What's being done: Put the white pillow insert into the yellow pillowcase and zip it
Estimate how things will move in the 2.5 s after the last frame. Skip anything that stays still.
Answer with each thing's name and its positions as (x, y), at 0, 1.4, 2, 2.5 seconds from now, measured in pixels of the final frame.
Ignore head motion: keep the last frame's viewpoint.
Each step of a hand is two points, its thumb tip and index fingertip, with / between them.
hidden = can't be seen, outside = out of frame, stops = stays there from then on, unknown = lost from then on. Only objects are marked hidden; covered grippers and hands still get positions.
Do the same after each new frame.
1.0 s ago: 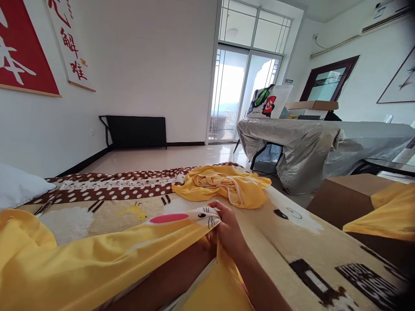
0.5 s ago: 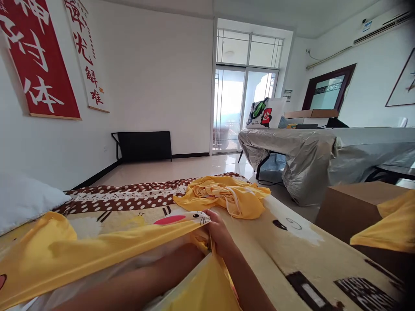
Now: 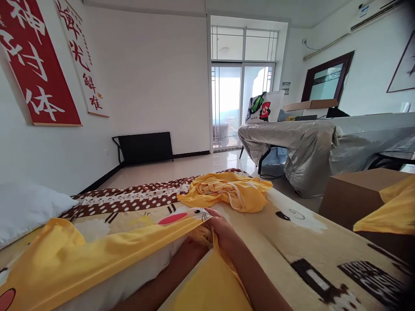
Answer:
right hand: (199, 218)/(200, 213) (200, 220)/(201, 216) (213, 228)/(207, 224) (211, 229)/(207, 229)

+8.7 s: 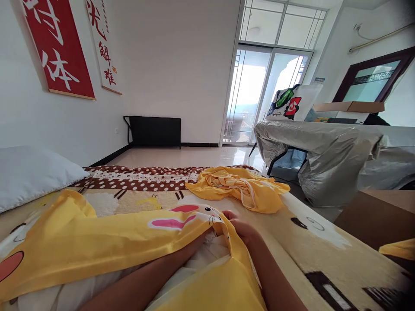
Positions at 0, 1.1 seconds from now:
right hand: (218, 228)/(213, 219) (221, 218)/(222, 213)

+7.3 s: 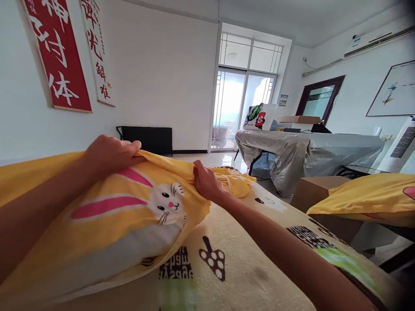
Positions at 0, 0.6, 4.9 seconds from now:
yellow pillowcase with bunny print: (101, 212) (127, 211) (115, 202)
white pillow insert: (110, 257) (130, 257) (136, 232)
left hand: (152, 156)/(133, 159) (205, 141)/(196, 141) (197, 219)/(204, 209)
right hand: (197, 163)/(195, 164) (210, 118)/(209, 116) (195, 221)/(194, 218)

